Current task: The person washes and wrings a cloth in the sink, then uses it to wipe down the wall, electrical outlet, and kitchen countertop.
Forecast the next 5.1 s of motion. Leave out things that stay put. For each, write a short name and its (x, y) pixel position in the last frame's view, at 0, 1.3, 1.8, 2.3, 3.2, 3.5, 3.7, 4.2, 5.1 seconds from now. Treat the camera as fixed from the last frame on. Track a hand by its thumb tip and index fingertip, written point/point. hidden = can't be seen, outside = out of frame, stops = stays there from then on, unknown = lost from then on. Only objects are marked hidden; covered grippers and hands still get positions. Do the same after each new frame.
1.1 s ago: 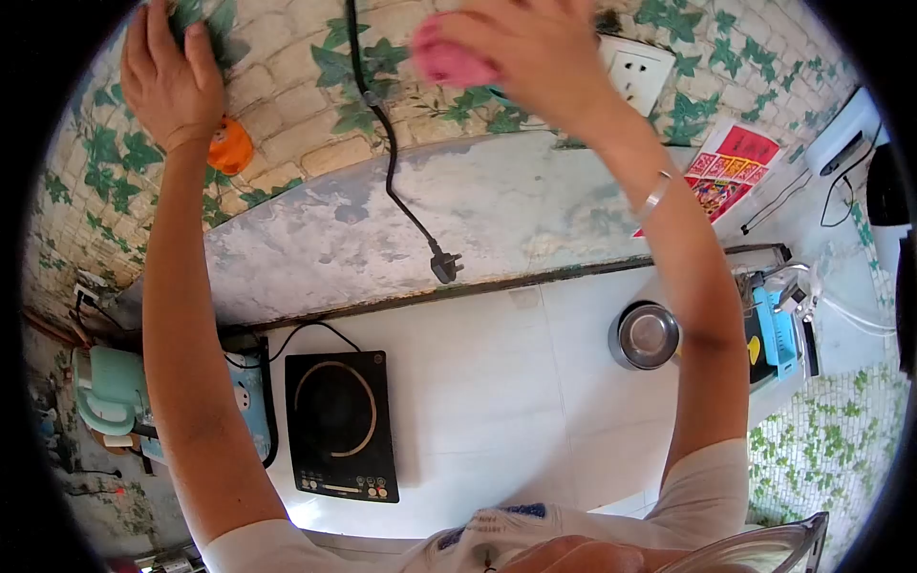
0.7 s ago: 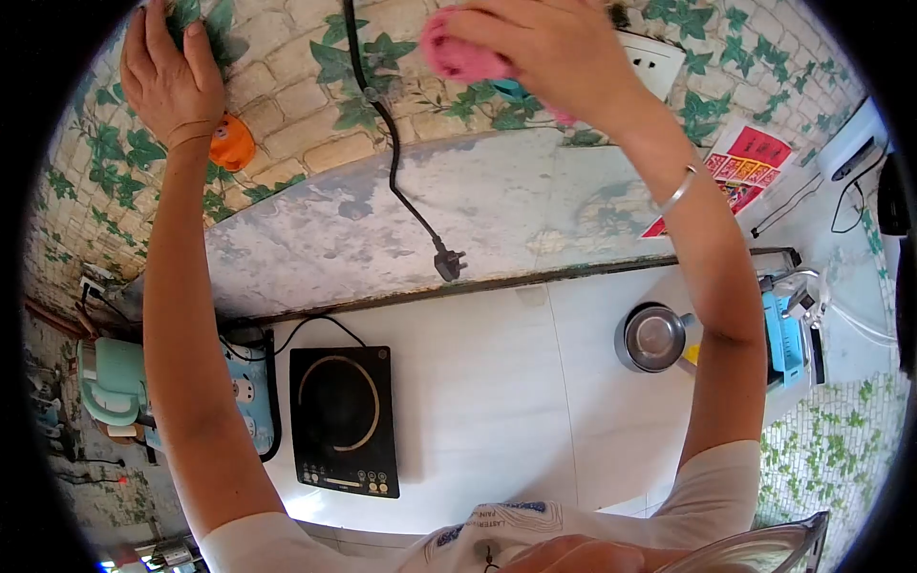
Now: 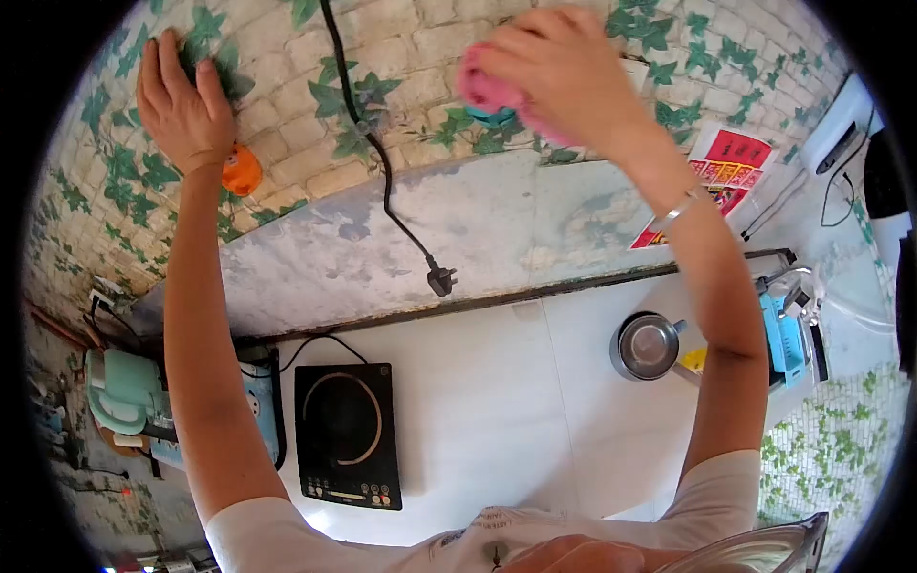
pink cloth: (497, 83) (507, 100) (516, 99) (508, 99) (539, 391) (561, 419) (644, 437) (584, 496) (461, 547)
right hand: (509, 85)/(492, 64) (546, 115)/(510, 74) (544, 112)/(512, 82) (551, 117)/(515, 75) (535, 404)/(536, 385) (564, 430)/(562, 416) (643, 447)/(647, 432) (582, 508)/(594, 493) outside/(465, 560)

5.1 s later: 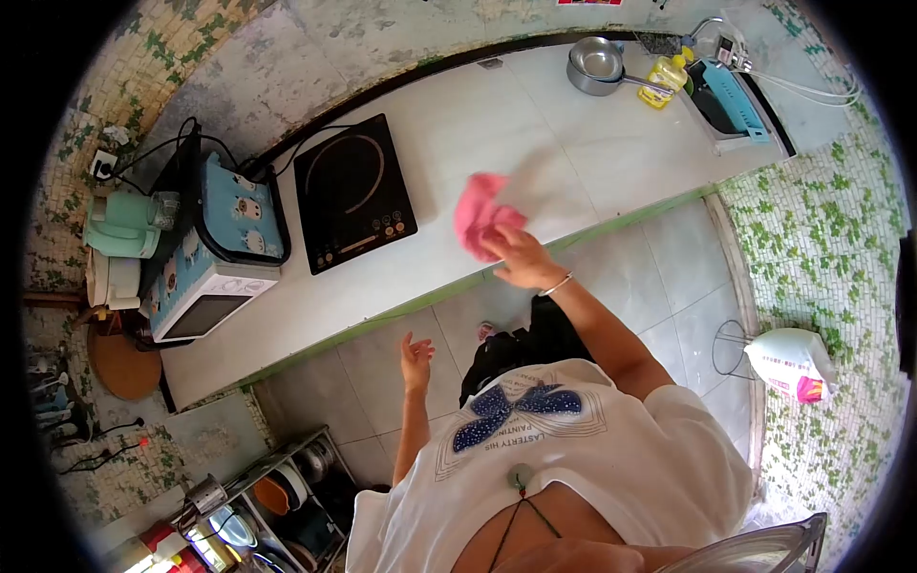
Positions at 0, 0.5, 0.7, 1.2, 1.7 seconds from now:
pink cloth: (484, 216) (469, 227) (511, 206) (655, 149) (700, 129)
left hand: (424, 344)/(412, 332) (468, 233)/(442, 222) (518, 208)/(495, 194) (659, 156)/(652, 136) (702, 130)/(694, 113)
right hand: (502, 259)/(493, 237) (683, 363)/(681, 363) (701, 424)/(699, 422) (722, 358)/(715, 360) (758, 291)/(754, 293)

